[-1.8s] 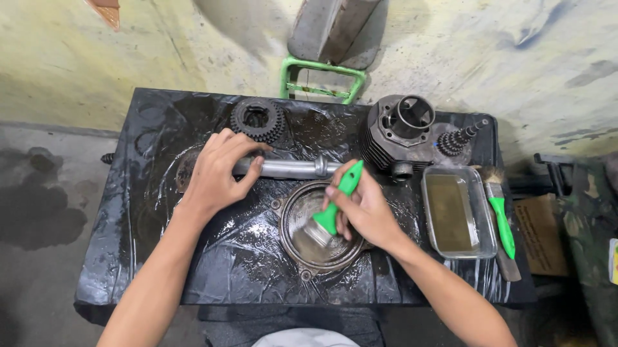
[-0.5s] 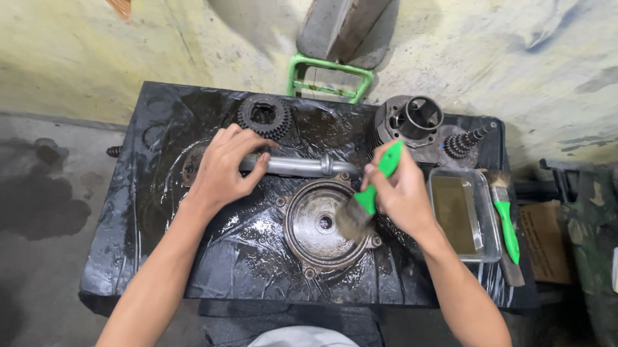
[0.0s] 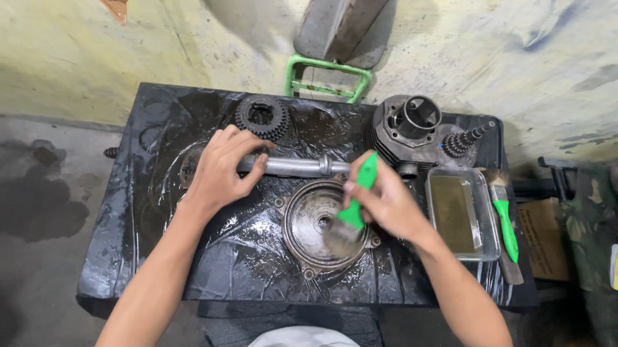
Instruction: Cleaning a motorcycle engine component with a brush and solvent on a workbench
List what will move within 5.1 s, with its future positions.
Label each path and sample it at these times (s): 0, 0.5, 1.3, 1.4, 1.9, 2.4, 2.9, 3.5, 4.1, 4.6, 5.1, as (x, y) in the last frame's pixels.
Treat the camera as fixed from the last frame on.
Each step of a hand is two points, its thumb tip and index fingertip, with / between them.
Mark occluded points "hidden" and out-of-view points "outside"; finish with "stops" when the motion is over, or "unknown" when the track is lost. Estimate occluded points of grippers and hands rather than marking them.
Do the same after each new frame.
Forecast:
green-handled paintbrush: (355, 207) (342, 210) (351, 185) (340, 190) (343, 188) (360, 183) (372, 189) (344, 238) (343, 224) (348, 231) (346, 200)
right hand: (345, 184)/(350, 178) (335, 189)/(341, 185) (355, 169)/(366, 160) (345, 178)/(352, 169) (346, 175)/(353, 166) (363, 170)/(370, 162) (369, 170)/(373, 166) (336, 239)/(334, 238) (333, 239)/(330, 229) (349, 237)/(338, 231) (344, 207)/(341, 200)

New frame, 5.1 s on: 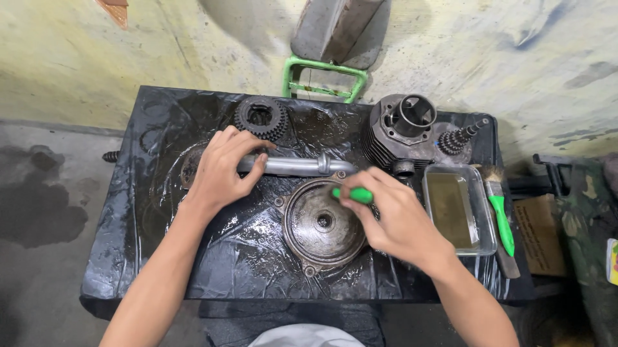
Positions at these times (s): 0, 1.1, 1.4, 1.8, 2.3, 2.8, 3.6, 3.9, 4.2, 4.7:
green-handled paintbrush: (348, 195) (355, 195) (321, 217) (336, 240) (378, 213) (349, 200) (335, 226) (357, 226) (333, 242) (339, 249)
round ribbed metal engine cover: (325, 222) (325, 222) (325, 222) (325, 222) (325, 222) (325, 222) (333, 231) (336, 234) (336, 236) (332, 233)
left hand: (268, 153)/(270, 149) (269, 154)/(271, 148) (270, 154)/(271, 149) (270, 155)/(272, 148) (270, 155)/(271, 149) (284, 174)/(280, 170) (294, 209)/(297, 204) (292, 220)/(295, 214) (288, 221)/(288, 226) (297, 151)/(292, 144)
right hand: (346, 202)/(343, 195) (350, 203)/(351, 195) (312, 225)/(311, 222) (333, 245)/(330, 243) (377, 213)/(377, 211) (349, 206)/(347, 204) (354, 243)/(331, 225) (363, 235)/(349, 231) (335, 251)/(330, 249) (337, 256)/(334, 257)

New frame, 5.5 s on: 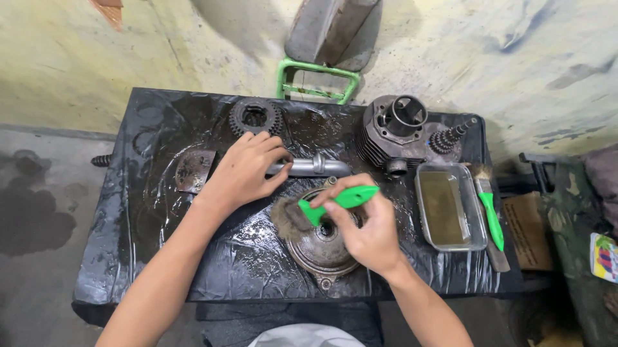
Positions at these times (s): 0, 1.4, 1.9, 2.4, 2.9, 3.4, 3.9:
green-handled paintbrush: (323, 206) (418, 249) (420, 247) (402, 219) (378, 207) (392, 199) (381, 199)
left hand: (290, 166)/(286, 162) (286, 245)/(287, 223) (295, 228)/(291, 217) (294, 208)/(288, 208) (298, 213)/(289, 217) (293, 213)/(286, 216) (278, 140)/(264, 153)
right hand: (324, 204)/(329, 197) (372, 248)/(363, 233) (380, 233)/(372, 219) (377, 214)/(368, 221) (365, 211)/(368, 220) (371, 210)/(373, 192) (405, 191)/(391, 189)

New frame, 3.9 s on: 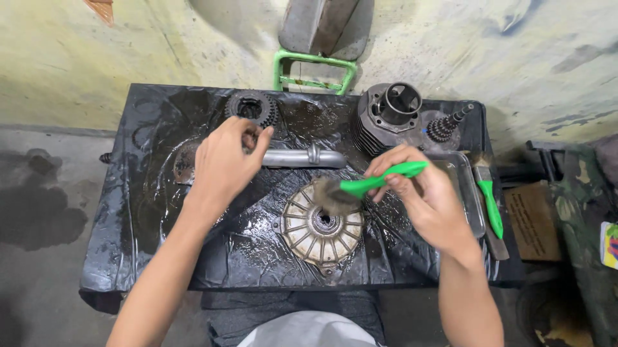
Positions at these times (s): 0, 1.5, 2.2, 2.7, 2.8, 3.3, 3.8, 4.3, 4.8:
green-handled paintbrush: (369, 184) (394, 209) (379, 217) (378, 211) (377, 192) (370, 189) (361, 178) (341, 169) (337, 173)
right hand: (392, 176)/(379, 175) (423, 215)/(417, 210) (409, 228)/(400, 222) (413, 212)/(394, 209) (404, 190)/(392, 189) (410, 181)/(395, 181) (390, 168)/(377, 170) (362, 151)/(351, 155) (362, 148)/(350, 155)

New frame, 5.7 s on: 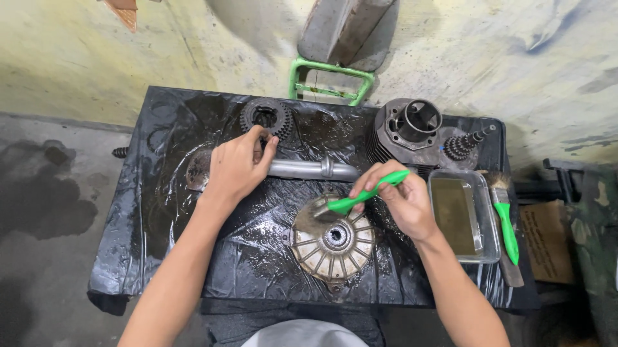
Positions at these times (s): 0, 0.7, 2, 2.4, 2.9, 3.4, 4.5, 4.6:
green-handled paintbrush: (351, 200) (347, 207) (325, 224) (331, 224) (348, 225) (337, 255) (387, 252) (391, 250)
right hand: (382, 183)/(367, 189) (372, 197)/(357, 203) (347, 215)/(333, 221) (356, 215)/(343, 222) (368, 212)/(354, 220) (363, 244)/(349, 250) (416, 233)/(398, 241) (425, 231)/(404, 236)

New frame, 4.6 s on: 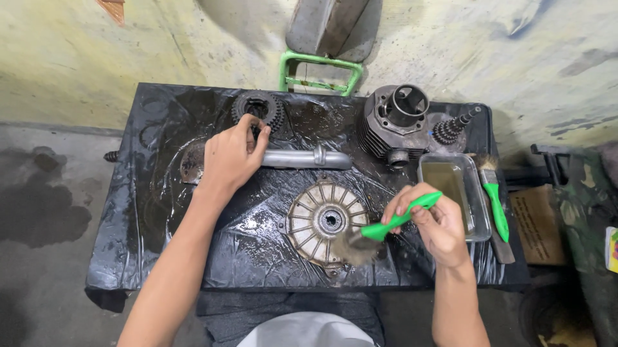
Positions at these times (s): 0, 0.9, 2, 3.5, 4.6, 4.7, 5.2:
green-handled paintbrush: (386, 227) (413, 215) (409, 214) (387, 189) (365, 165) (366, 170) (372, 211)
right hand: (417, 206)/(398, 213) (455, 202)/(432, 206) (446, 217)/(437, 212) (429, 182)/(415, 180) (395, 148)/(382, 151) (401, 151)/(384, 154) (402, 201)/(385, 206)

